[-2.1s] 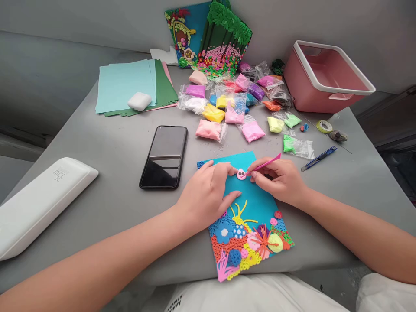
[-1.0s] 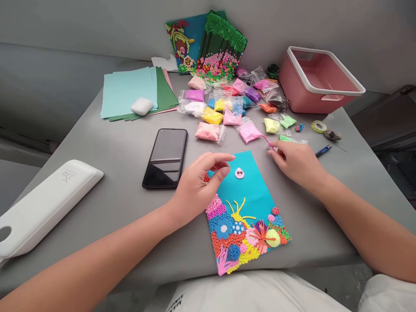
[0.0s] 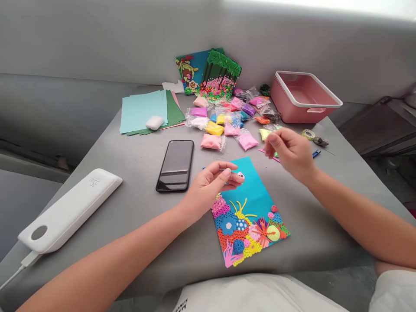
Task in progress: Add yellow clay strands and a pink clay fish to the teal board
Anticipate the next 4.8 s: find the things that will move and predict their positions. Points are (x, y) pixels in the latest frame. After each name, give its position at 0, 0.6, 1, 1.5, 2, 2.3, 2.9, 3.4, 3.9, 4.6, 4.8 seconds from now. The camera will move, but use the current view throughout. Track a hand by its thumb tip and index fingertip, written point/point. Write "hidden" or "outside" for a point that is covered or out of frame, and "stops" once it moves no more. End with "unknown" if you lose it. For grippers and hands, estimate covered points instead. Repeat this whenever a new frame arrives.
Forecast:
bag of black clay: (270, 114) (270, 114) (254, 129) (224, 158) (223, 172) (222, 172) (228, 156) (229, 161) (232, 157) (232, 159) (229, 159)
left hand: (237, 169)/(237, 170) (234, 166)/(232, 170) (235, 168)/(233, 172) (231, 171)/(225, 153) (222, 174)/(223, 161) (215, 171)/(225, 157) (230, 169)/(224, 182) (224, 172)/(224, 183) (232, 172)/(228, 181) (226, 173)/(229, 182) (227, 176)/(226, 188)
right hand: (268, 135)/(266, 146) (264, 119)/(266, 119) (269, 118)/(271, 113) (226, 165)/(221, 153) (239, 156)/(232, 165) (233, 175)/(230, 178) (228, 170)/(228, 175) (228, 174)/(233, 177) (234, 175)/(231, 179) (236, 175)/(233, 180) (234, 175)/(241, 182)

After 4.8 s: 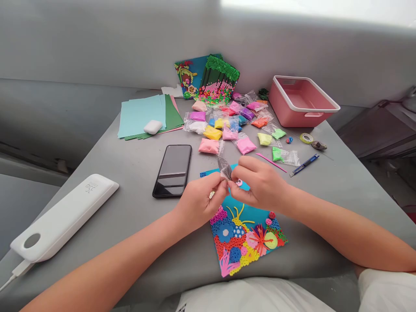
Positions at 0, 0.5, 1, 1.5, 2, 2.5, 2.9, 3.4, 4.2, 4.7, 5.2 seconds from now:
bag of black clay: (225, 166) (228, 169) (219, 186) (220, 189) (215, 185) (226, 182) (225, 175) (223, 173) (235, 165) (247, 143) (253, 130)
left hand: (224, 182)/(223, 194) (223, 182)/(215, 187) (239, 195)/(226, 180) (242, 199)/(227, 180) (229, 189)/(219, 175) (229, 175)/(226, 176) (225, 171)/(220, 172) (221, 169)/(216, 173) (220, 173)/(216, 161) (227, 180)/(229, 181) (223, 185)/(228, 186)
right hand: (231, 181)/(238, 188) (243, 166)/(253, 181) (241, 176)/(225, 165) (231, 182)/(224, 183) (219, 212)/(213, 194) (233, 172)/(229, 168) (233, 171)/(236, 158) (232, 172)/(233, 170) (241, 152)/(244, 157) (245, 124)/(240, 124) (187, 124)/(187, 128)

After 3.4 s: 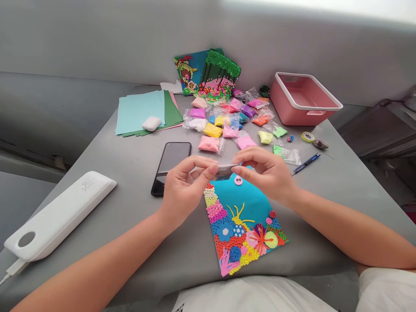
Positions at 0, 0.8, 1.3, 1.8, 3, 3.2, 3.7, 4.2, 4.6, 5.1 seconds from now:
bag of black clay: (224, 172) (237, 163) (248, 141) (254, 128) stops
bag of white clay: (196, 125) (196, 125) (196, 125) hidden (225, 164) (232, 158) (230, 166) (228, 168) (222, 186) (225, 187)
left hand: (222, 167)/(217, 171) (220, 172)/(217, 159) (228, 179)/(229, 179) (223, 184)/(229, 185) (221, 169)/(209, 166) (215, 178)/(222, 174) (228, 180)/(228, 184) (224, 180)/(221, 189) (228, 187)/(227, 177) (238, 195)/(228, 174)
right hand: (233, 171)/(234, 169) (243, 150)/(246, 155) (246, 122)/(241, 121) (186, 120)/(186, 125) (240, 172)/(240, 175) (238, 173)/(237, 178) (235, 184)/(236, 188) (243, 174)/(253, 185) (235, 186)/(229, 188) (232, 182)/(232, 186)

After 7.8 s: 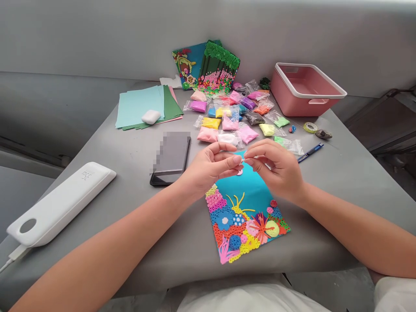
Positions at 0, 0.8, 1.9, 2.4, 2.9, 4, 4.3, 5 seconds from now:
left hand: (246, 158)/(234, 151) (238, 148)/(226, 145) (228, 164)/(218, 161) stops
right hand: (247, 160)/(244, 162) (266, 135)/(260, 142) (243, 168)/(238, 165) (244, 164)/(242, 166) (240, 169)/(240, 167) (244, 173)/(234, 172) (243, 173)/(234, 171) (243, 188)/(233, 169)

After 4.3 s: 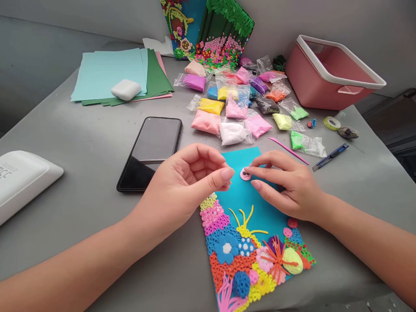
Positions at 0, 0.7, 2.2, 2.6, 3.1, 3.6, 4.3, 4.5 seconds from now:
tiny piece of white clay: hidden hidden hidden (243, 188) (251, 195) (251, 198) (252, 198) (252, 203)
left hand: (241, 178)/(223, 169) (239, 173)/(221, 167) (240, 179)/(225, 169) (250, 193)/(234, 173) (256, 212)/(240, 179) stops
right hand: (257, 182)/(243, 177) (257, 205)/(241, 173) (251, 198)/(245, 174) (259, 196)/(251, 192) (259, 203)/(252, 202) (260, 203)/(251, 208) (265, 199)/(253, 203) (254, 208)/(252, 205)

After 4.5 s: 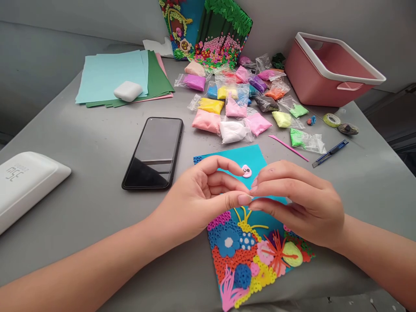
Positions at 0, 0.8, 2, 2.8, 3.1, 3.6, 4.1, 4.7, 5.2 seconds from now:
left hand: (256, 209)/(242, 178) (235, 161)/(236, 158) (236, 164)/(229, 168) (231, 158)/(234, 170) (231, 157)/(235, 172) (231, 156)/(235, 171) (230, 158)/(234, 172) (231, 158)/(234, 168) (241, 172)/(235, 160)
right hand: (254, 203)/(252, 199) (264, 179)/(257, 175) (268, 164)/(267, 163) (261, 168)/(259, 172) (259, 170)/(257, 175) (260, 171)/(254, 173) (276, 151)/(278, 171) (276, 147)/(274, 155) (273, 151)/(268, 162)

